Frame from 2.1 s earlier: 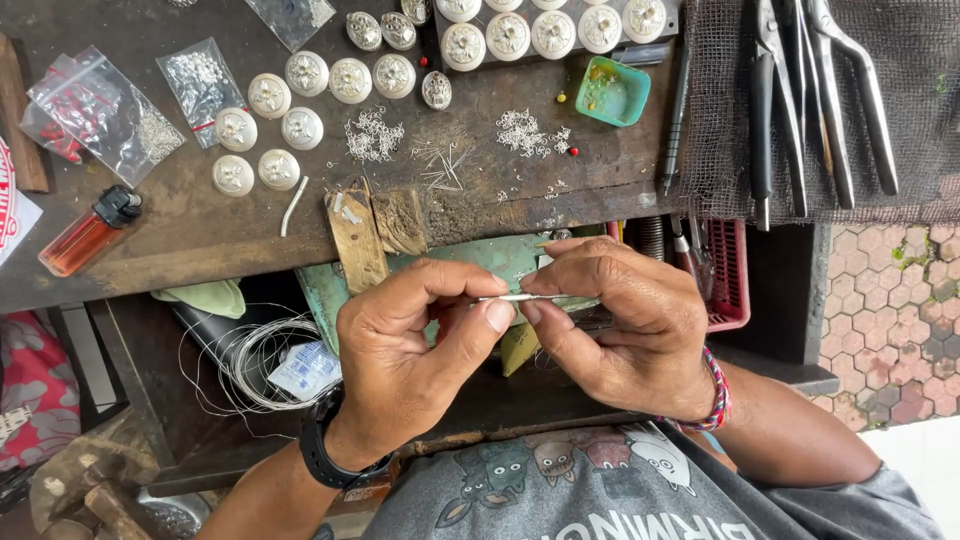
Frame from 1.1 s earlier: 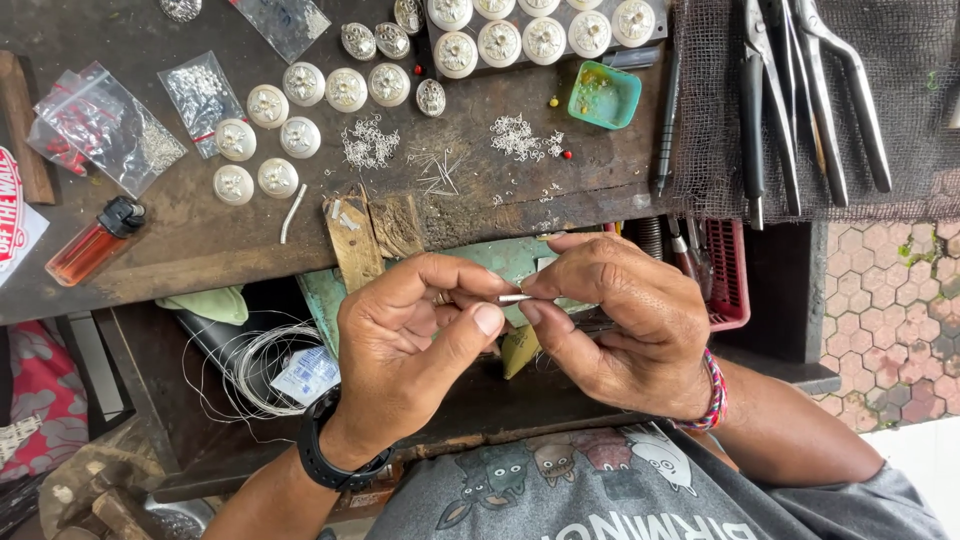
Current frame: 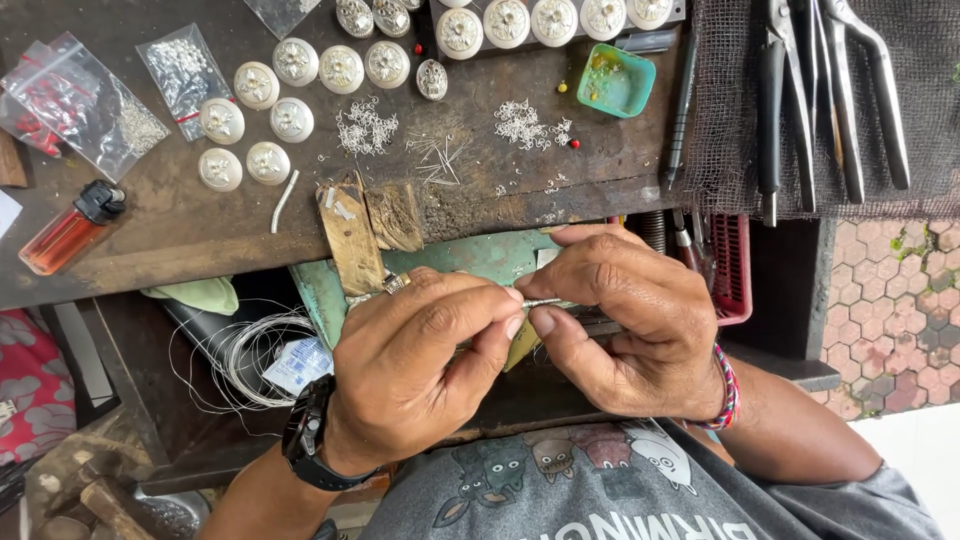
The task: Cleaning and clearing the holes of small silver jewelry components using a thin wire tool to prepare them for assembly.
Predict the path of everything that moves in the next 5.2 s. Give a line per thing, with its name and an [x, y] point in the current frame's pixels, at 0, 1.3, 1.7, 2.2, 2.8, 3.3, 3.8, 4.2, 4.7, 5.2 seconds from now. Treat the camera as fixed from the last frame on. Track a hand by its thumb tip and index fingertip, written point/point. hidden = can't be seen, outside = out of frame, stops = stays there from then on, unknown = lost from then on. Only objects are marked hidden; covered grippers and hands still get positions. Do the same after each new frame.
coiled silver wire tube: [533, 303] [529, 300] [526, 302] hidden hidden [527, 302] [528, 303] [521, 307] [510, 309] [499, 311]
left hand: [512, 310]/[513, 302] [512, 308]/[511, 290] [517, 315]/[503, 292] [506, 316]/[501, 318] [496, 302]/[464, 346] [516, 309]/[510, 284] [506, 311]/[511, 294] [502, 313]/[505, 298] [501, 316]/[502, 321] [503, 318]/[500, 288]
right hand: [538, 309]/[531, 300] [537, 306]/[533, 295] [537, 308]/[538, 298] [530, 324]/[522, 311] [513, 330]/[523, 325] [535, 304]/[543, 302] [536, 307]/[544, 296] [549, 305]/[528, 299] [538, 334]/[517, 310] [518, 315]/[530, 309]

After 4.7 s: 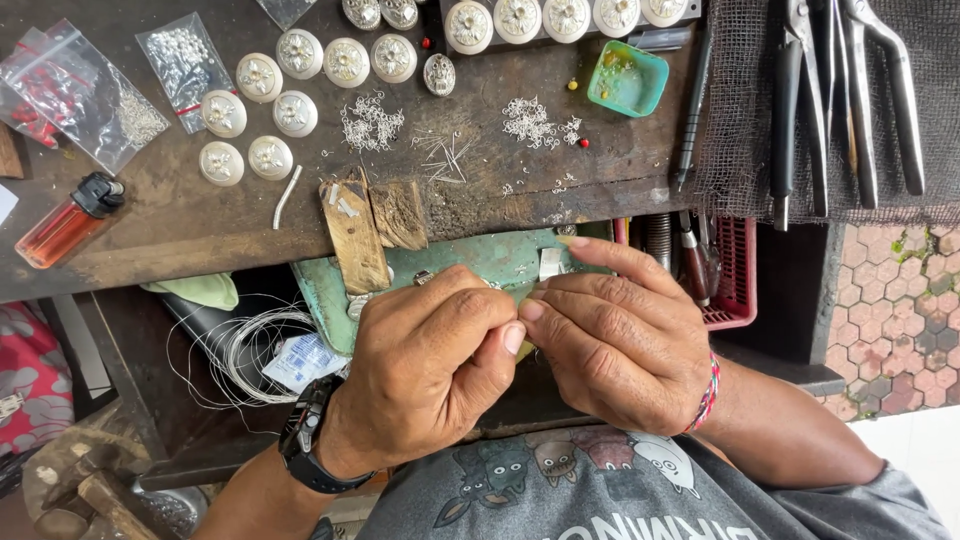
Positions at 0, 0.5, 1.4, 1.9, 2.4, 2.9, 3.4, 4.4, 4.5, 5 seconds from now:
left hand: [510, 320]/[510, 324] [512, 323]/[509, 291] [515, 328]/[511, 316] [512, 326]/[507, 338] [498, 312]/[492, 344] [506, 305]/[506, 302] [511, 323]/[508, 315] [510, 324]/[502, 342] [510, 338]/[518, 318] [508, 316]/[499, 303]
right hand: [548, 339]/[525, 313] [527, 319]/[539, 313] [538, 328]/[534, 320] [527, 351]/[526, 327] [521, 345]/[522, 317] [535, 314]/[533, 305] [540, 326]/[532, 319] [526, 347]/[526, 325] [540, 331]/[538, 308] [542, 322]/[549, 295]

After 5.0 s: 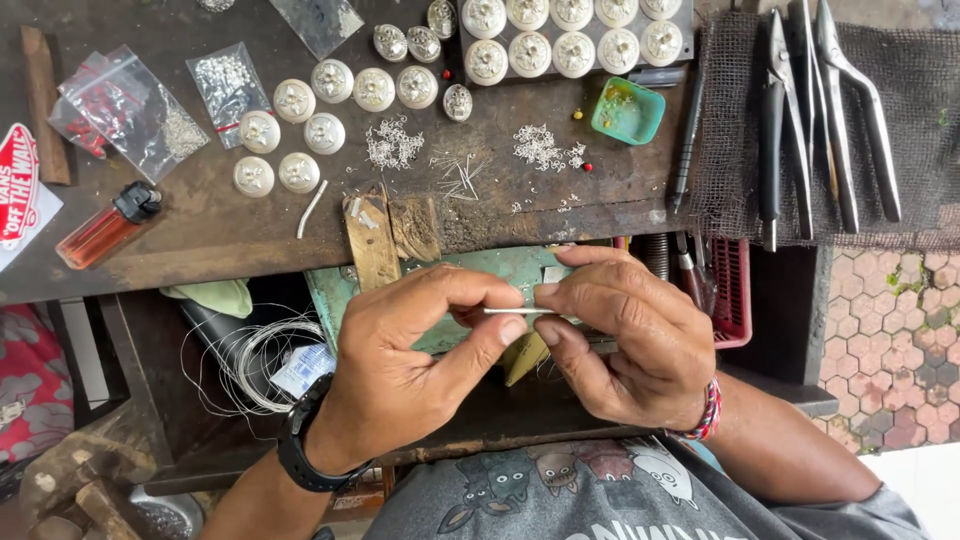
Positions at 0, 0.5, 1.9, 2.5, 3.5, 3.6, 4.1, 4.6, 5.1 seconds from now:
coiled silver wire tube: [519, 310] [528, 293] [532, 302] [577, 298] [574, 319] [576, 307] [590, 295] [594, 293] [547, 299]
left hand: [518, 317]/[509, 306] [494, 300]/[487, 282] [501, 313]/[489, 303] [532, 325]/[527, 305] [539, 325]/[570, 319] [539, 327]/[567, 322] [548, 333]/[557, 314] [550, 329]/[556, 310] [525, 310]/[530, 288]
right hand: [548, 325]/[555, 300] [626, 297]/[582, 272] [567, 305]/[570, 278] [576, 306]/[585, 278] [583, 320]/[587, 307] [606, 298]/[586, 276] [628, 283]/[617, 261] [600, 294]/[597, 274] [558, 307]/[560, 295]

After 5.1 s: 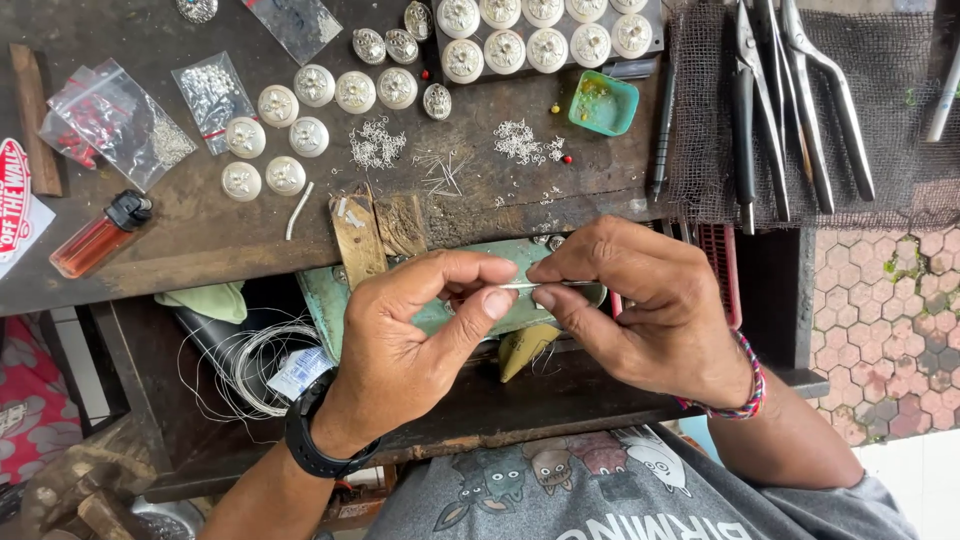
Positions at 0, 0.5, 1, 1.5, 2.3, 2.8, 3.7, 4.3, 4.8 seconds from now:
coiled silver wire tube: [525, 285] [522, 289] [519, 292] [566, 284] [534, 305] [538, 306] [563, 258] [561, 285] [556, 273]
left hand: [504, 297]/[508, 275] [501, 295]/[506, 288] [501, 296]/[506, 293] [518, 305]/[517, 295] [477, 276]/[532, 304] [484, 287]/[547, 316] [519, 308]/[525, 297] [531, 335]/[538, 321] [530, 325]/[535, 321]
right hand: [536, 292]/[537, 280] [541, 292]/[545, 287] [537, 294]/[537, 289] [563, 296]/[575, 245] [509, 328]/[518, 300] [520, 315]/[555, 302] [594, 240]/[582, 230] [544, 313]/[558, 296] [549, 312]/[548, 306]

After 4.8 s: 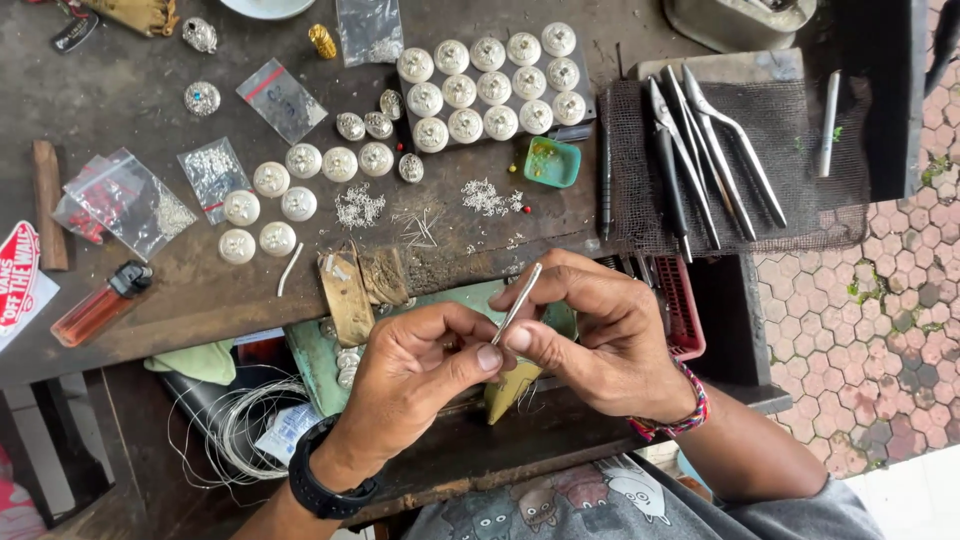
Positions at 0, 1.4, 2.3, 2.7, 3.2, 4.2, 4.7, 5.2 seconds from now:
coiled silver wire tube: [516, 303] [512, 307] [516, 314] [525, 323] [521, 321] [483, 335] [443, 346] [441, 342]
thin straight wire tool: hidden hidden hidden hidden hidden hidden [493, 337] [506, 317]
left hand: [499, 352]/[504, 349] [497, 351]/[502, 325] [494, 346]/[496, 333] [500, 351]/[502, 341] [504, 351]/[502, 345] [484, 342]/[483, 349] [486, 347]/[482, 345] [476, 337]/[475, 342]
right hand: [510, 334]/[510, 331] [507, 314]/[512, 316] [550, 300]/[546, 277] [542, 317]/[548, 308] [531, 314]/[537, 313] [504, 334]/[498, 321] [497, 331]/[496, 326] [530, 305]/[536, 308]

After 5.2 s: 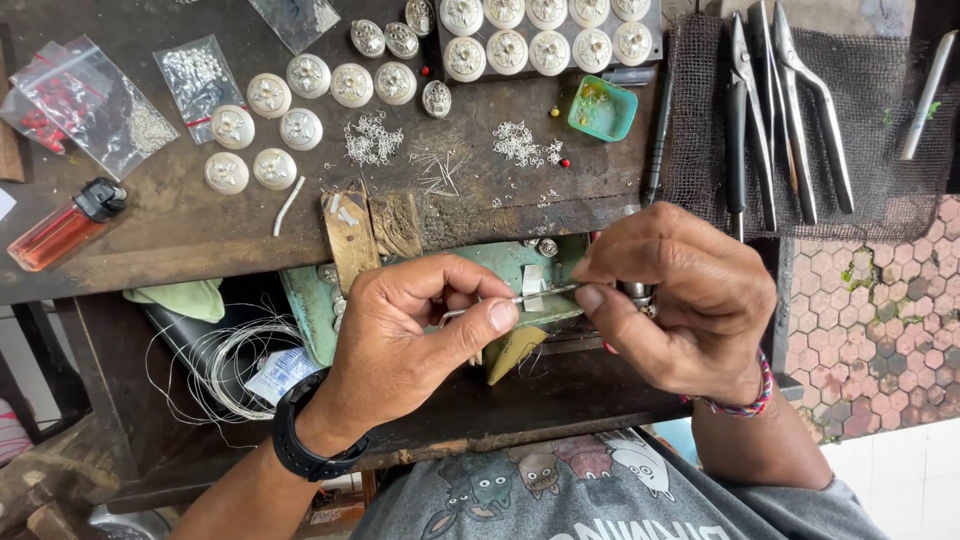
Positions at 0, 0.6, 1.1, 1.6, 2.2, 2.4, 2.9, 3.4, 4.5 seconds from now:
coiled silver wire tube: [468, 310] [459, 309] [401, 264] [368, 236] [385, 229] [386, 233] [383, 224] [403, 226] [441, 242]
thin straight wire tool: [549, 291] [542, 290] [596, 211] [561, 242] [511, 280] [505, 285] [466, 329] [449, 325] [461, 328]
left hand: [510, 309]/[507, 313] [502, 304]/[500, 305] [357, 272]/[406, 227] [352, 235]/[359, 193] [391, 249]/[371, 189] [391, 251]/[371, 197] [405, 265]/[380, 224] [424, 277]/[398, 242] [460, 290]/[430, 254]
right hand: [582, 281]/[587, 285] [577, 290]/[567, 279] [648, 250]/[625, 247] [608, 275]/[601, 251] [560, 296]/[537, 281] [541, 300]/[536, 285] [488, 339]/[461, 336] [460, 352]/[444, 353] [471, 349]/[457, 351]

